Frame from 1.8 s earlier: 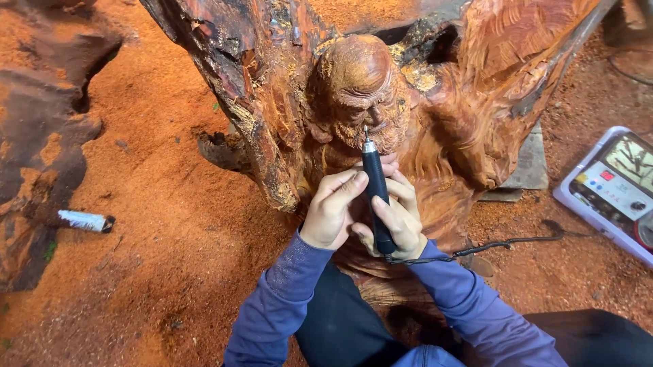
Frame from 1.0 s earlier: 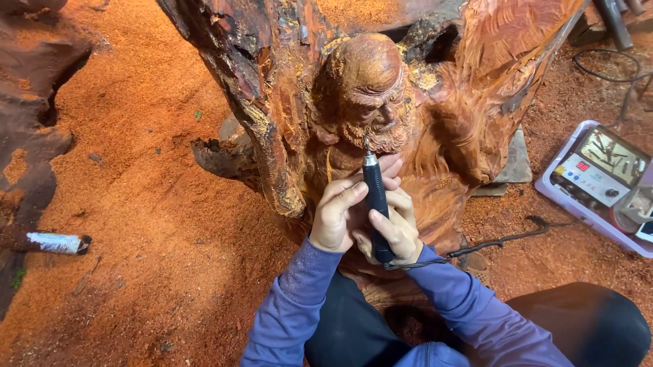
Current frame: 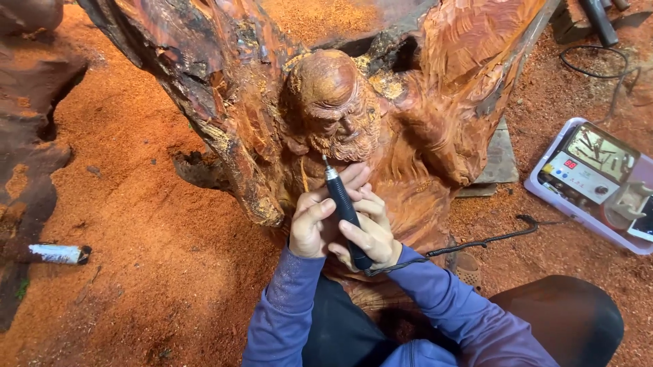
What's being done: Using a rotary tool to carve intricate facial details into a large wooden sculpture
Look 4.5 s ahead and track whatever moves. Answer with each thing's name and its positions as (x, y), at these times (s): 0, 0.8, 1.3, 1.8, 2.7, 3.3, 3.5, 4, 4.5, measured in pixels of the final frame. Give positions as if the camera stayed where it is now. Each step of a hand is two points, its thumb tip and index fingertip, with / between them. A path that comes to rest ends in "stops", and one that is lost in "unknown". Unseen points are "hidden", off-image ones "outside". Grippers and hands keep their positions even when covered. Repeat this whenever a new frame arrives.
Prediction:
black corded rotary carving tool: (345, 214) (348, 191) (349, 190) (348, 189) (349, 190) (348, 193) stops
left hand: (335, 203)/(361, 196) (345, 165)/(358, 184) (341, 163)/(355, 180) (341, 162)/(352, 180) (343, 167)/(355, 182) (342, 170)/(355, 185) (340, 169)/(355, 180) (335, 171)/(351, 180) (300, 204)/(312, 209)
right hand: (333, 246)/(339, 224) (331, 221)/(344, 194) (332, 220)/(345, 193) (331, 219)/(345, 193) (332, 222)/(345, 196) (333, 226)/(344, 200) (333, 225)/(342, 200) stops

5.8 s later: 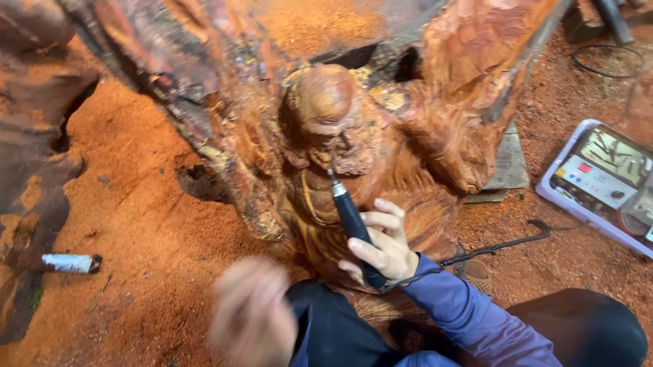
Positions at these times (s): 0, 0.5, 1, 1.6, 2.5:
black corded rotary carving tool: (355, 229) (352, 236) (353, 234) (340, 214) (336, 199)
right hand: (343, 264)/(349, 243) (342, 271)/(345, 249) (341, 267)/(345, 247) (336, 246)/(340, 220) (332, 233)/(340, 208)

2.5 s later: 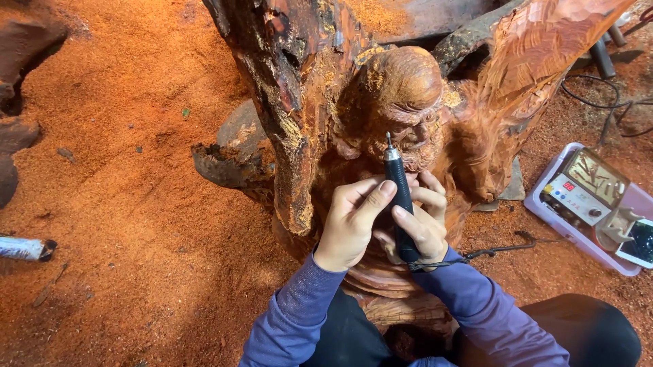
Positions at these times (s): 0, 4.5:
black corded rotary carving tool: (401, 201) (412, 209)
left hand: (399, 173)/(412, 200) (414, 181)/(424, 210)

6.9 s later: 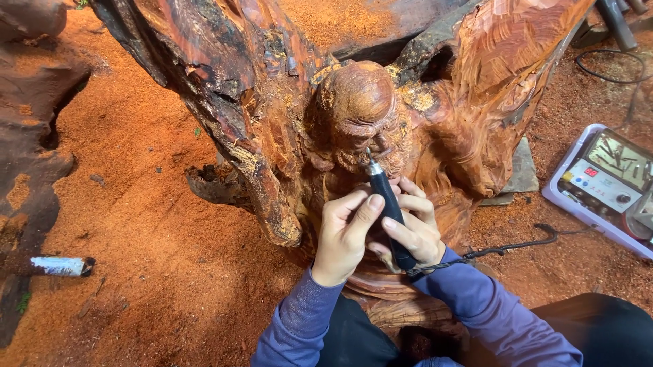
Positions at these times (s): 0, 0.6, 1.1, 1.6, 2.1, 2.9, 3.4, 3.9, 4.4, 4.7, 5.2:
black corded rotary carving tool: (391, 213) (477, 188) (493, 181) (447, 187) (446, 194) (460, 187) (470, 168) (460, 187) (398, 230) (406, 219) (393, 204)
left hand: (386, 188)/(398, 214) (456, 192)/(455, 174) (439, 189)/(447, 158) (396, 178)/(405, 151) (398, 177)/(413, 139) (408, 181)/(416, 138) (416, 182)/(418, 135) (402, 188)/(421, 145) (368, 203)/(394, 190) (392, 189)/(419, 200) (380, 178)/(401, 178)
right hand: (373, 246)/(383, 224) (519, 205)/(479, 176) (498, 206)/(458, 154) (400, 209)/(388, 169) (391, 215)/(385, 176) (411, 210)/(401, 167) (422, 182)/(406, 149) (435, 219)/(414, 168) (401, 287)/(399, 239) (403, 243)/(390, 229) (385, 230)/(382, 215)

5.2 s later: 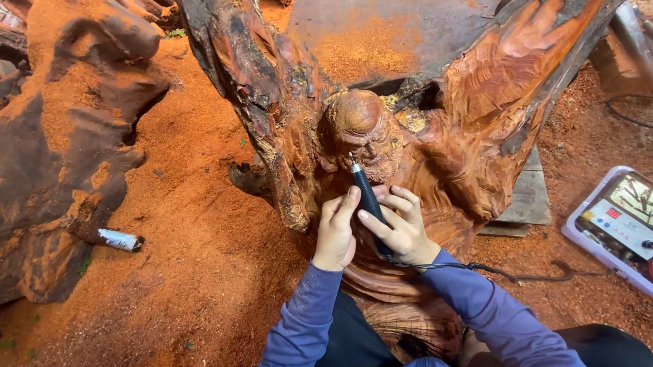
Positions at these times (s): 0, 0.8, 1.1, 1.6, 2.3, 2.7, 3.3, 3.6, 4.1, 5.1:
black corded rotary carving tool: (370, 207) (374, 207) (366, 215) (376, 241) (430, 261) (401, 252) (382, 225) (380, 221) (380, 223) (414, 217)
left hand: (359, 183)/(379, 186) (367, 185)/(384, 187) (354, 198)/(376, 196) (362, 226)/(385, 225) (426, 246)/(442, 246) (397, 211)/(414, 215) (376, 181)/(393, 187) (374, 177)/(391, 181) (371, 179)/(389, 185) (391, 179)/(404, 175)
right hand: (364, 229)/(361, 215) (365, 232)/(363, 216) (368, 237)/(356, 225) (441, 338)/(459, 340) (457, 295)/(444, 291) (401, 285)/(384, 244) (380, 255)/(368, 235) (379, 250)/(365, 230) (381, 252)/(364, 230) (416, 238)/(410, 196)

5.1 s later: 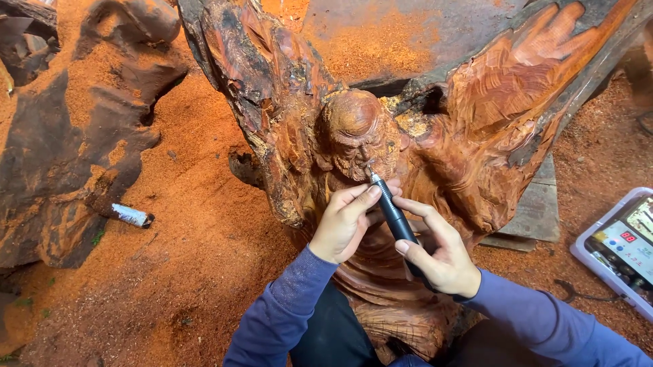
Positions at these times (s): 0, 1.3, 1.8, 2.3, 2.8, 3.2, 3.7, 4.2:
black corded rotary carving tool: (399, 226) (399, 221) (405, 218) (389, 214) (385, 211) stops
left hand: (380, 186)/(394, 182) (383, 190)/(400, 188) (392, 187)/(406, 187) (372, 195)/(397, 196) (369, 190)/(394, 192) (372, 188)/(397, 195) (378, 182)/(400, 200) (371, 200)/(394, 197)
right hand: (398, 248)/(396, 205) (403, 240)/(403, 199) (406, 240)/(407, 200) (384, 238)/(378, 205) (378, 232)/(372, 197) (377, 230)/(371, 197) (384, 232)/(380, 201) (379, 235)/(380, 198)

